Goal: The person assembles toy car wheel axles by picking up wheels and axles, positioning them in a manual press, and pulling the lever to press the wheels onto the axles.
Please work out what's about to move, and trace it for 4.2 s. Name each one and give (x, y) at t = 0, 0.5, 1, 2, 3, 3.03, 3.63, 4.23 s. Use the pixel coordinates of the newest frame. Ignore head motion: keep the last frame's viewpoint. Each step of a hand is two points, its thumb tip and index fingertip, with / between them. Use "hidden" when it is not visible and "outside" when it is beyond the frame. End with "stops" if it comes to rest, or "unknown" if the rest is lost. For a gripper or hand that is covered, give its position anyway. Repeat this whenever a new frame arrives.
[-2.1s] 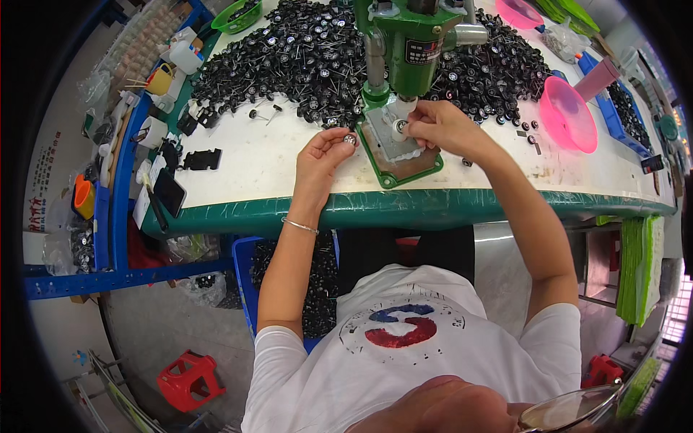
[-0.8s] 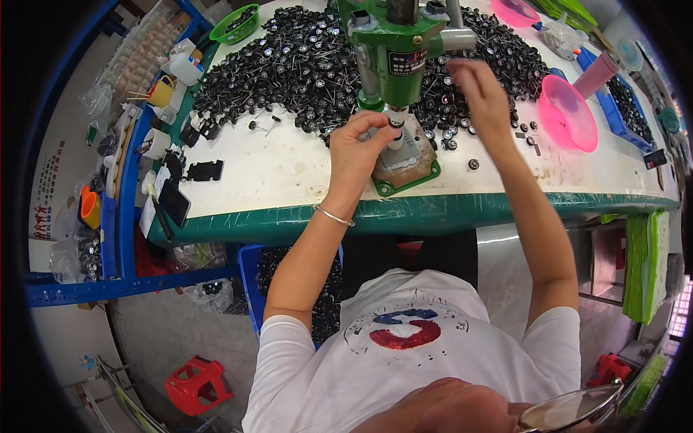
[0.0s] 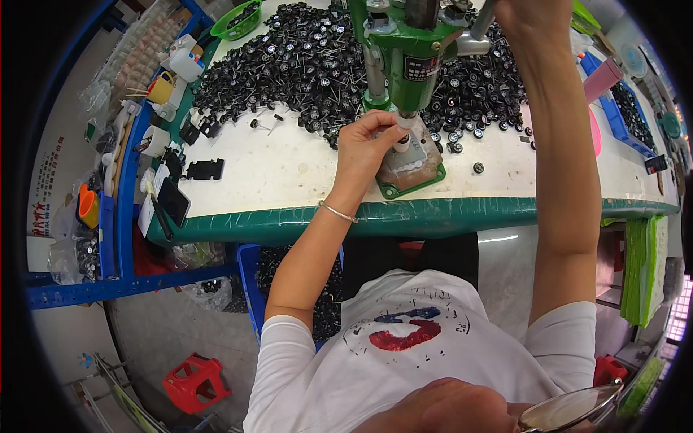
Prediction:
metal press lever: (484, 17) (490, 31) outside hidden outside outside outside (503, 36)
axle with black wheel: (403, 128) (402, 130) (341, 130) (307, 168) (376, 132) (378, 132) (388, 128) (390, 129)
left hand: (404, 130)/(402, 124) (402, 133)/(402, 128) (338, 132)/(331, 116) (304, 133)/(308, 134) (404, 129)/(402, 121) (404, 128)/(403, 120) (414, 127)/(413, 121) (415, 130)/(412, 121)

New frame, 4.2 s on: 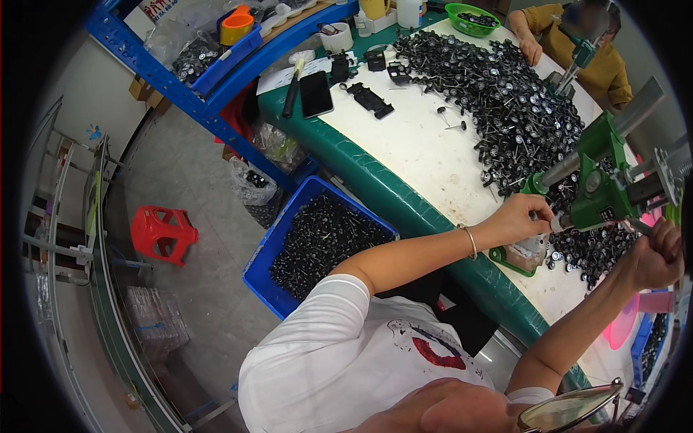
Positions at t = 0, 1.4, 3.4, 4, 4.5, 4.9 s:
metal press lever: (639, 226) (626, 180) (652, 190) (650, 233) (648, 216) (654, 188)
axle with black wheel: (534, 214) (476, 190) (535, 207) (526, 210) (526, 206) (476, 168)
black toy wheel: hidden (556, 264) (547, 233) (547, 233) (543, 231) hidden
axle with black wheel: hidden hidden (547, 221) (540, 224) (535, 207) (488, 172)
left hand: (547, 231)/(550, 224) (488, 197)/(481, 189) (541, 222)/(542, 216) (539, 226)/(543, 220) (540, 223)/(547, 207) (499, 182)/(491, 172)
right hand: (685, 239)/(670, 260) (544, 266)/(552, 262) unknown

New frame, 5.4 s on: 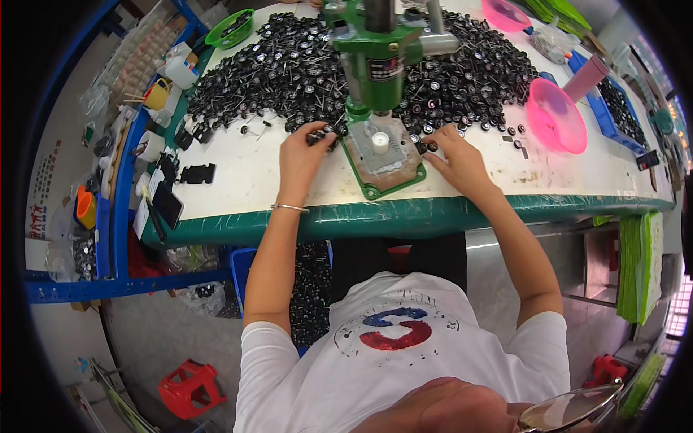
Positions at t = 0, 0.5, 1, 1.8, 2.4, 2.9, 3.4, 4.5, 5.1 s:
axle with black wheel: (313, 137) (302, 139) (322, 140) (339, 174) (325, 181) (329, 185) (319, 162) (352, 134) (354, 130)
axle with black wheel: (326, 130) (319, 125) (351, 129) (355, 159) (342, 164) (346, 172) (338, 150) (366, 126) (368, 124)
axle with black wheel: hidden (337, 124) (361, 134) (371, 155) (357, 159) (361, 169) (354, 145) (386, 128) (385, 129)
black toy wheel: (431, 145) (420, 134) (384, 142) hidden hidden hidden hidden hidden hidden
black toy wheel: hidden hidden hidden (435, 150) (435, 150) (435, 150) (419, 137) (388, 142) (388, 142)
left hand: (332, 135)/(324, 125) (339, 133)/(338, 115) (364, 148)/(364, 127) (370, 163)/(371, 161) (358, 170)/(362, 165) (363, 177)/(365, 171) (355, 153)/(356, 147) (389, 133)/(385, 126) (385, 133)/(382, 125)
right hand: (430, 158)/(431, 144) (427, 133)/(420, 126) (394, 144)/(387, 133) (406, 226)/(400, 212) (407, 260)/(404, 249) (437, 186)/(431, 178) (424, 137)/(419, 130) (456, 52)/(439, 49) outside

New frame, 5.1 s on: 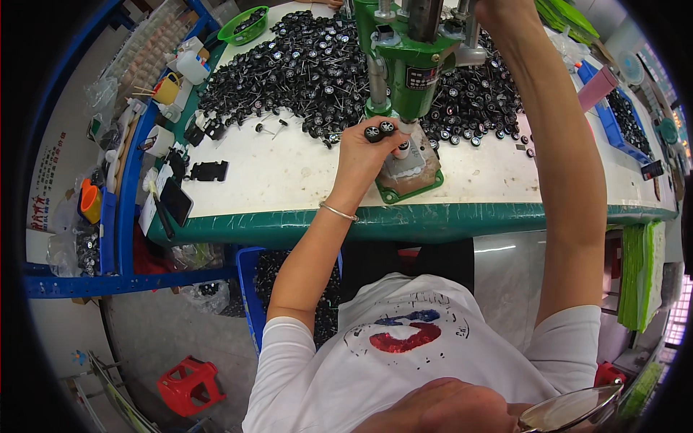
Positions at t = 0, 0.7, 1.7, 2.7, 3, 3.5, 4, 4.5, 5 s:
metal press lever: (472, 24) (495, 40) (468, 23) stops
axle with black wheel: (372, 133) (375, 138) (342, 187) (329, 261) (327, 274) hidden hidden hidden hidden
axle with black wheel: (387, 128) (390, 133) (350, 175) (338, 258) (336, 272) hidden hidden hidden hidden
black toy wheel: hidden hidden hidden hidden hidden hidden (449, 137) (444, 132) (403, 142)
left hand: (403, 138)/(399, 129) (407, 141)/(403, 131) (368, 172)/(369, 165) (405, 263)/(402, 262) (340, 283)/(339, 274) (349, 223)/(350, 212) (360, 130)/(354, 132) (334, 118)/(338, 118) (353, 127)/(353, 119)
right hand: outside outside/(561, 37) (527, 67)/(524, 48) (505, 190)/(497, 181) (475, 170)/(469, 161) (448, 155)/(438, 141) (450, 142)/(448, 138) (446, 143)/(443, 124) (411, 152)/(402, 138)

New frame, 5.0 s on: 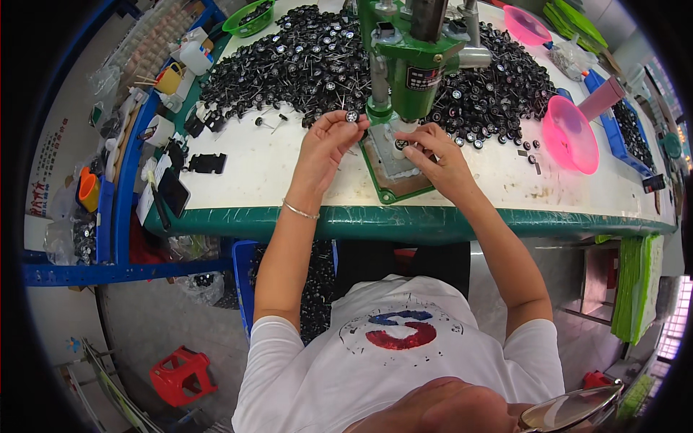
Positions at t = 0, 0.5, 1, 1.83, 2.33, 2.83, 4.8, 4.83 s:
metal press lever: (471, 24) (471, 24) (470, 18) (485, 32) (485, 43) (479, 5) (468, 18) (468, 18)
axle with black wheel: (352, 117) (399, 136) (403, 130) (401, 134) (403, 138) hidden hidden hidden
axle with black wheel: hidden (317, 168) (317, 168) (317, 168) (317, 168) hidden (327, 153) (326, 153)
left hand: (351, 125)/(351, 118) (396, 147)/(393, 138) (405, 133)/(404, 128) (403, 138)/(401, 134) (405, 140)/(402, 127) (341, 134)/(334, 129) (313, 157)/(315, 148) (314, 159)/(315, 150)
right hand: (409, 153)/(400, 139) (454, 121)/(449, 101) outside unknown

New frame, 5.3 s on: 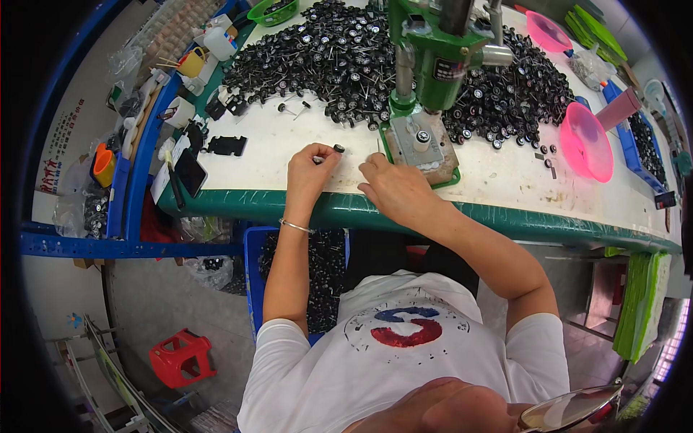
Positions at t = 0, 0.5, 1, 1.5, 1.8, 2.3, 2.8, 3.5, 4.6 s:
metal press lever: (496, 22) (496, 22) (496, 22) (496, 22) (497, 25) (512, 32) (517, 46) (481, 7) (494, 24)
axle with black wheel: (317, 159) (344, 148) (364, 139) (396, 128) (396, 125) (395, 131) (393, 135) (330, 149) hidden
axle with black wheel: (338, 148) (366, 139) (390, 123) (424, 124) (425, 123) (424, 128) (421, 131) (339, 171) hidden
left hand: (337, 155)/(333, 157) (371, 149)/(367, 150) (389, 132)/(388, 127) (426, 129)/(424, 123) (431, 125)/(429, 120) (423, 131)/(422, 125) (419, 136)/(417, 123) (332, 129)/(331, 124) (308, 169)/(304, 157)
right hand: (368, 189)/(369, 175) (516, 368)/(457, 357) (547, 368)/(498, 375) (541, 8)/(519, 1) outside unknown

